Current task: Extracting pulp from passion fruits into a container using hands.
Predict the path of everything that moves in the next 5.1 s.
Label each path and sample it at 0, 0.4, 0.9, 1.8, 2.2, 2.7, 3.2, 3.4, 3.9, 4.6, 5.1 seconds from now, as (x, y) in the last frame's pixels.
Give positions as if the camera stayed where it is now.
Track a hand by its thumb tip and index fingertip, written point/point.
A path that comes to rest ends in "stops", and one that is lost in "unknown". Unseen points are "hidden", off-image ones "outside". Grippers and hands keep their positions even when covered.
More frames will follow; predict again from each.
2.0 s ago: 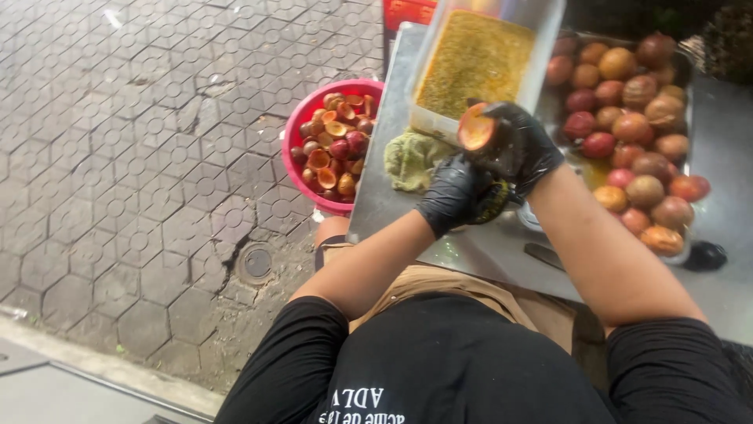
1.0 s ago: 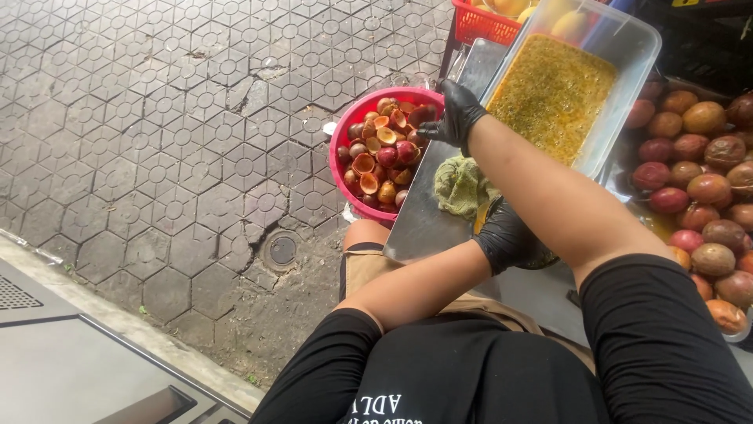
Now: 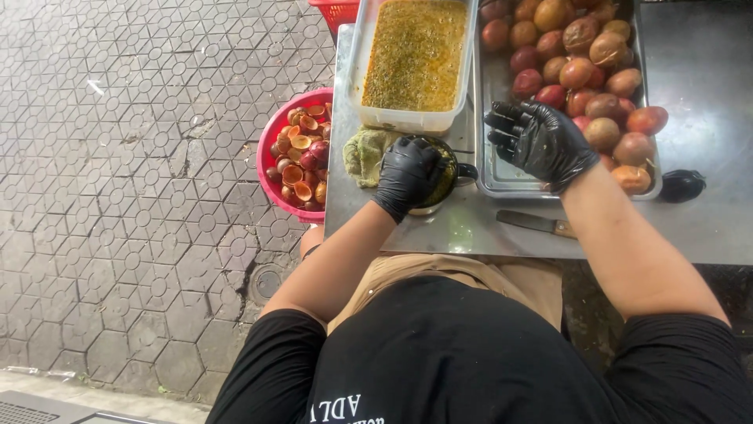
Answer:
brown passion fruit half: hidden (355, 133) (298, 147) hidden hidden hidden hidden hidden hidden hidden hidden
black juicer strainer: (437, 173) (437, 173) (437, 173) (407, 166) (401, 160) (376, 54) (384, 47) (380, 52) (375, 64) (376, 87) (386, 70)
black juicer reamer cone: hidden (415, 168) (415, 168) (410, 165) (404, 158) (370, 53) (418, 59) (420, 68) (421, 79) (407, 85) (380, 65)
left hand: (441, 167)/(436, 158) (320, 112)/(351, 107) (272, 121)/(290, 133) (377, 163)/(369, 177) (369, 157)/(371, 167) (354, 54)/(347, 73) (363, 53)/(359, 54) (361, 66)/(355, 67) (366, 68)/(354, 69) (360, 86)/(347, 83) (363, 75)/(369, 83)
right hand: (527, 103)/(497, 110) (539, 128)/(513, 132) (481, 144)/(463, 147) (441, 156)/(461, 152) (430, 140)/(445, 141) (393, 73)/(394, 50) (406, 80)/(416, 45) (417, 93)/(429, 58) (418, 93)/(428, 63) (404, 95)/(416, 66) (397, 68)/(361, 43)

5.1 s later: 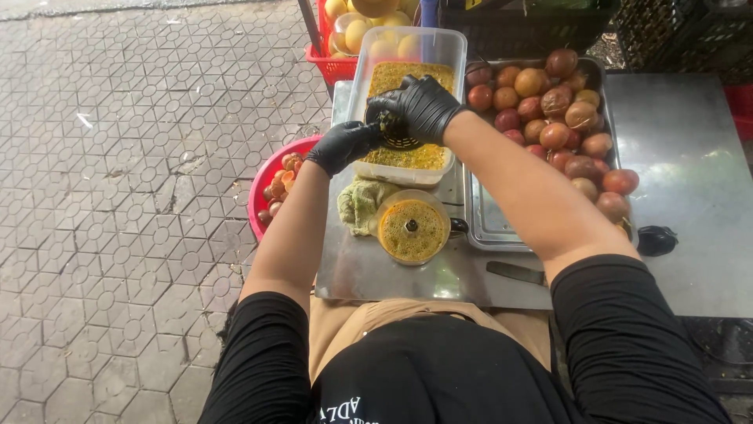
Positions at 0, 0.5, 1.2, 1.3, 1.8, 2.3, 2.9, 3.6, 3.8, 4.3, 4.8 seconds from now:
black juicer strainer: (398, 127) (388, 113) (389, 109) (386, 108) (384, 113) (373, 102) (368, 98) (362, 95) (371, 102) (412, 182) (424, 226)
black juicer reamer cone: (391, 120) (385, 105) (389, 105) (386, 104) (382, 107) (372, 98) (374, 99) (366, 95) (374, 99) (410, 174) (422, 213)
clear juicer jug with black handle: (413, 226) (413, 226) (413, 226) (413, 226) (408, 223) (456, 189) (448, 120) (427, 124) (459, 121) (426, 229) (425, 252)
left hand: (372, 126)/(377, 133) (372, 126)/(373, 131) (364, 122)/(369, 130) (361, 124)/(366, 130) (363, 122)/(365, 132) (356, 118)/(359, 125) (355, 120)/(360, 125) (354, 120)/(359, 120) (355, 123)/(360, 127) (370, 167)/(372, 176) (393, 218)/(386, 224)
right hand: (406, 123)/(373, 99) (403, 113)/(383, 86) (450, 121)/(449, 117) (459, 166)/(457, 169) (449, 201)/(449, 214) (514, 161)/(513, 151) (450, 54)/(470, 69) (408, 56)/(427, 65) (486, 74)/(494, 94) (470, 201)/(467, 199) (463, 196)/(461, 212)

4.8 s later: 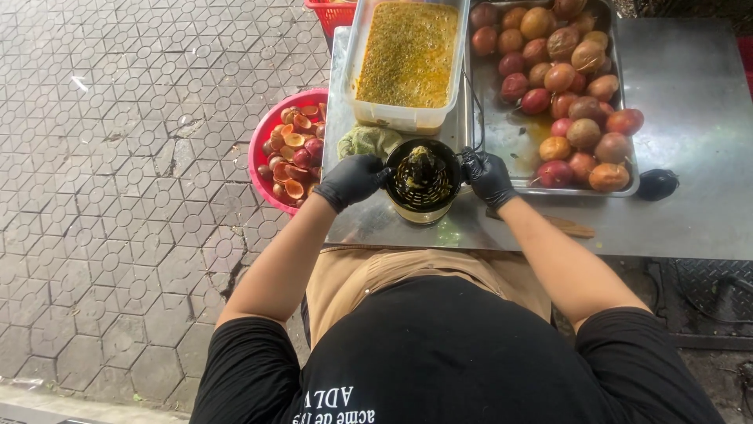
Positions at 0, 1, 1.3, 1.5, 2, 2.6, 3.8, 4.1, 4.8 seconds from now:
black juicer strainer: (421, 175) (434, 160) (432, 164) stops
black juicer reamer cone: (420, 167) (430, 152) (432, 154) (430, 156) (430, 156) (430, 156) (430, 156) (430, 156) hidden
red passion fruit: (554, 174) (554, 174) (554, 174) (548, 167) (524, 149) (443, 143) (420, 133) (413, 118) hidden
red passion fruit half: hidden hidden hidden hidden hidden hidden (448, 159) (457, 146) (477, 125)
left hand: (391, 172)/(384, 179) (431, 165)/(442, 129) (432, 165)/(445, 137) (436, 153)/(431, 112) (456, 143)/(449, 111) (439, 132)/(439, 126) (430, 138)/(416, 108) (418, 125)/(413, 89) (453, 170)/(452, 155)
right hand: (462, 152)/(460, 169) (465, 140)/(462, 159) (482, 142)/(481, 146) (531, 162)/(539, 146) (514, 163)/(534, 136) (431, 160)/(429, 127) (438, 162)/(426, 154) (455, 131)/(443, 138) (489, 106)/(476, 107)

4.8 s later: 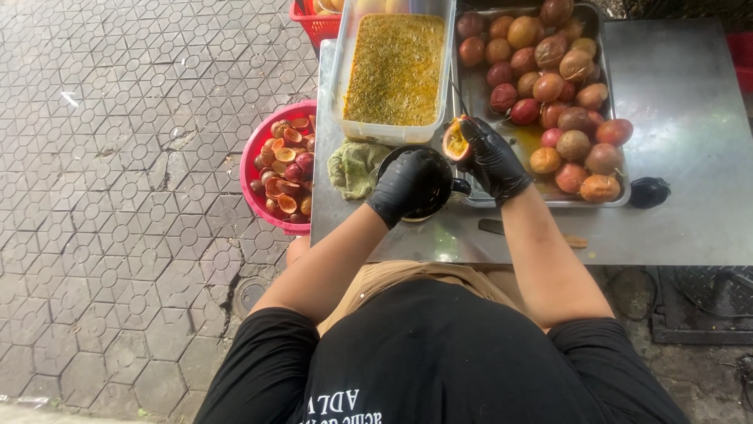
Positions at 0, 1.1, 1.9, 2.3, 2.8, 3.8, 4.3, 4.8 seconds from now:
red passion fruit half: (456, 140) (450, 136) (461, 135) (461, 136) (407, 174) (408, 183) (437, 171) hidden
tan passion fruit: (575, 65) (575, 65) (575, 65) (575, 65) (575, 65) (575, 65) (575, 65) (590, 60)
left hand: (436, 184)/(435, 169) (453, 174)/(444, 163) (450, 173)/(435, 166) (443, 170)/(434, 161) (328, 118)/(336, 104) (303, 127)/(309, 126) (456, 172)/(457, 155) (459, 178)/(453, 169)
right hand: (467, 122)/(454, 122) (460, 121)/(449, 120) (486, 109)/(454, 118) (484, 110)/(461, 114) (399, 175)/(399, 162) (394, 181)/(400, 178) (534, 112)/(545, 93) (589, 81)/(596, 59)

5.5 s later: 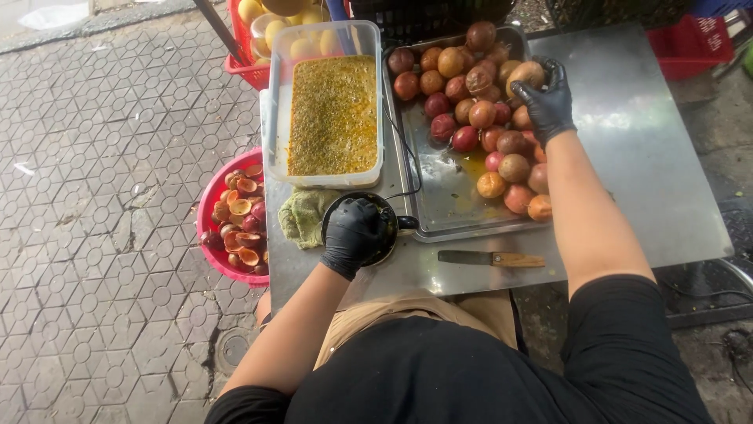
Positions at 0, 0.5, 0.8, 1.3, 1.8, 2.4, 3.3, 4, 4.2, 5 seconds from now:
tan passion fruit: (525, 79) (465, 145) (428, 166) (434, 154) (427, 158) (427, 172) (357, 202) (334, 203) (323, 202) (321, 202)
tan passion fruit half: hidden hidden hidden hidden hidden hidden hidden (372, 199) (355, 208) hidden
left hand: (390, 218)/(381, 213) (393, 224)/(377, 220) (392, 230)/(373, 231) (388, 231)/(379, 208) (390, 224)/(381, 209) (217, 158)/(231, 166) (348, 206)/(349, 183) (316, 197)/(327, 182) (315, 196)/(322, 181) (317, 200)/(313, 186)
right hand: (512, 85)/(534, 58) (461, 146)/(476, 123) (434, 160)/(437, 149) (440, 150)/(445, 135) (434, 154)/(439, 139) (437, 162)/(432, 153) (357, 194)/(361, 187) (383, 185)/(370, 181) (353, 211)/(350, 198) (322, 241)/(324, 233)

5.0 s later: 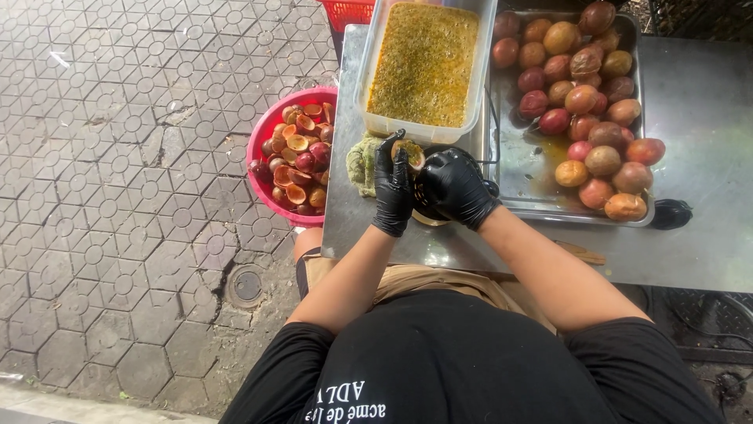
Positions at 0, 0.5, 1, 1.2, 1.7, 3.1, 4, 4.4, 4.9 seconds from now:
left hand: (403, 151)/(400, 136) (399, 150)/(398, 134) (398, 150)/(397, 134) (397, 150)/(397, 136) (397, 150)/(396, 136) (471, 171)/(467, 161) (476, 189)/(472, 190) (481, 183)/(472, 181) (483, 185)/(472, 183)
right hand: (415, 192)/(420, 183) (420, 189)/(420, 185) (413, 190)/(416, 186) (412, 190)/(417, 187) (412, 186)/(413, 179) (312, 151)/(313, 140) (575, 118)/(572, 108) (622, 175)/(649, 154) (601, 204)/(635, 191)

